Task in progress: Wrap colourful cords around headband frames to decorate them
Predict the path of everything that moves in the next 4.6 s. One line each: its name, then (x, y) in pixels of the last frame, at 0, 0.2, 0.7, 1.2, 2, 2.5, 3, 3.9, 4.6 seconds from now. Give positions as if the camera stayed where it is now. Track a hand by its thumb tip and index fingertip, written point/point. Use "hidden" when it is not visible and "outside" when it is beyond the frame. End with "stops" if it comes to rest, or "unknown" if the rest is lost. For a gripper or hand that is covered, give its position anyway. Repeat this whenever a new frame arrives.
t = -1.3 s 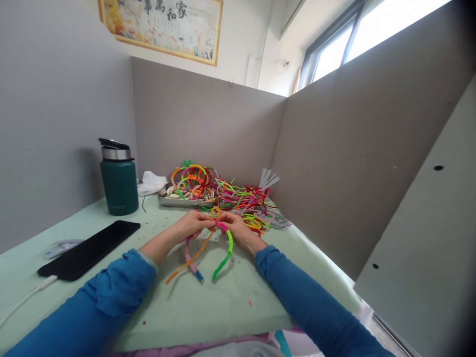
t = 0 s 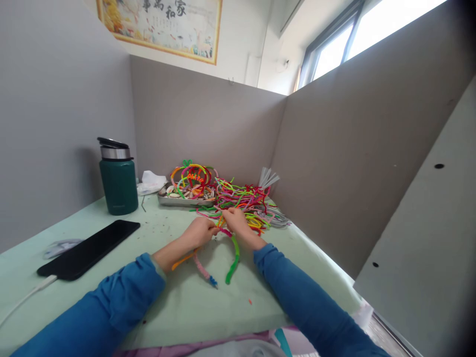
orange pipe cleaner: (212, 229) (209, 232) (209, 242) (203, 239) (207, 239) stops
left hand: (219, 229)/(214, 238) (220, 227)/(214, 236) (224, 232)/(216, 245) (222, 227)/(213, 239) (220, 226)/(217, 236) (220, 227)/(220, 233) (221, 224)/(218, 231) (219, 221)/(216, 226) (218, 220)/(212, 227)
right hand: (224, 214)/(227, 220) (222, 210)/(227, 215) (226, 233)/(216, 223) (221, 223)/(222, 223) (221, 217)/(222, 222) (217, 220)/(221, 224) (218, 217)/(224, 223) (217, 224)/(218, 222) (221, 224)/(217, 224)

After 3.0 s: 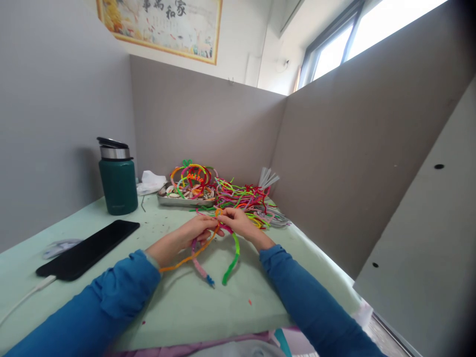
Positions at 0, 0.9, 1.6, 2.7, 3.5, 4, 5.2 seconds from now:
orange pipe cleaner: (210, 240) (207, 238) (208, 240) (204, 226) (224, 205) (221, 207) (219, 213)
right hand: (218, 217)/(224, 223) (217, 224)/(218, 222) (221, 224)/(217, 224) (210, 231)/(211, 232) (220, 214)/(222, 218) (218, 218)/(219, 220) (221, 217)/(225, 221)

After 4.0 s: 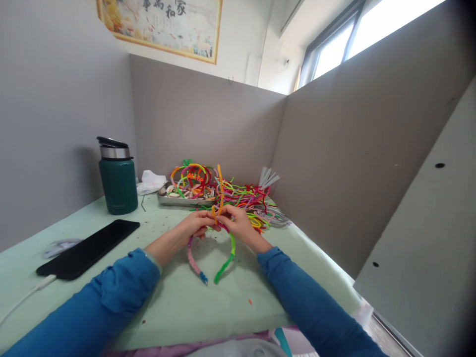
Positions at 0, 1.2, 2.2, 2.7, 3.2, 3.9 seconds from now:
multicoloured wrapped headband: (222, 226) (224, 226) (223, 219) (222, 217) (222, 212) (208, 200)
orange pipe cleaner: (221, 206) (219, 213) (217, 209) (216, 208) (213, 210) (204, 205)
left hand: (218, 223)/(219, 220) (222, 223)/(221, 221) (217, 214)/(219, 217) (217, 213)/(218, 215) (216, 208)/(212, 213) (201, 197)/(200, 200)
right hand: (218, 217)/(219, 219) (221, 216)/(225, 220) (225, 211)/(224, 211) (224, 215)/(220, 213) (215, 230)/(218, 236) (226, 216)/(226, 223)

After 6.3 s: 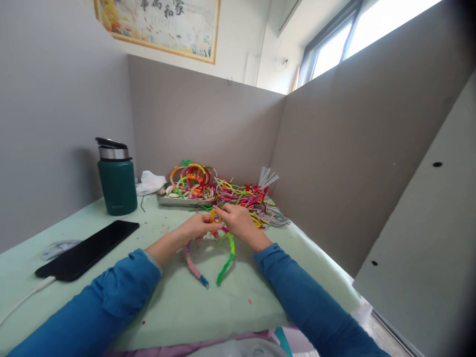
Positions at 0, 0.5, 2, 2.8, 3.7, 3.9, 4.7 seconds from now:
multicoloured wrapped headband: (224, 230) (223, 227) (224, 217) (222, 222) stops
left hand: (224, 225)/(218, 232) (221, 226)/(218, 229) (218, 218)/(216, 221) (220, 217)/(215, 224) (221, 220)/(218, 226) (221, 220)/(218, 228) (221, 216)/(213, 226)
right hand: (221, 219)/(215, 212) (223, 215)/(220, 216) (216, 224)/(215, 223) (220, 221)/(222, 224) stops

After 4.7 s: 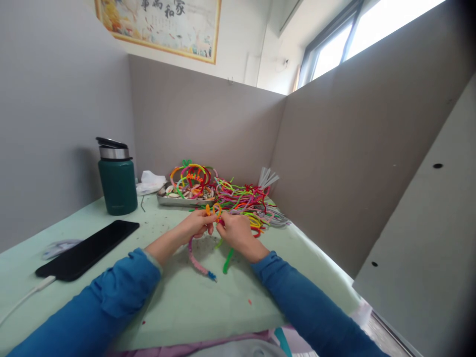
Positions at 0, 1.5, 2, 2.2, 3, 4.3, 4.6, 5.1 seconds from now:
orange pipe cleaner: (215, 210) (218, 209) (219, 215) (223, 214) (222, 214) (222, 213) (224, 216) (223, 217)
left hand: (221, 216)/(213, 226) (221, 216)/(217, 219) (223, 223)/(219, 226) stops
right hand: (219, 223)/(222, 224) (219, 217)/(222, 224) (225, 213)/(220, 210) (229, 217)/(224, 211) (223, 223)/(224, 221) (233, 201)/(227, 212) (227, 228)/(220, 220) (228, 225)/(224, 220)

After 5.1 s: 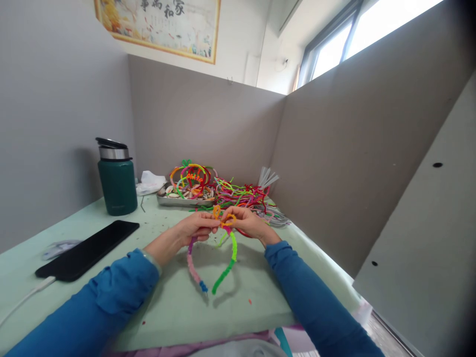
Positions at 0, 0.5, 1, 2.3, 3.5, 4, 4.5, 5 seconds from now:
left hand: (221, 225)/(216, 225) (222, 223)/(215, 227) (224, 220)/(221, 224) (223, 227)/(221, 233) (223, 220)/(218, 228) (225, 221)/(218, 225) (220, 218)/(215, 222) (224, 224)/(218, 230)
right hand: (227, 225)/(224, 220) (229, 232)/(224, 222) (223, 216)/(228, 219) (219, 218)/(218, 218) (219, 211)/(222, 220) (218, 214)/(222, 220) (223, 210)/(226, 219) (222, 214)/(226, 220)

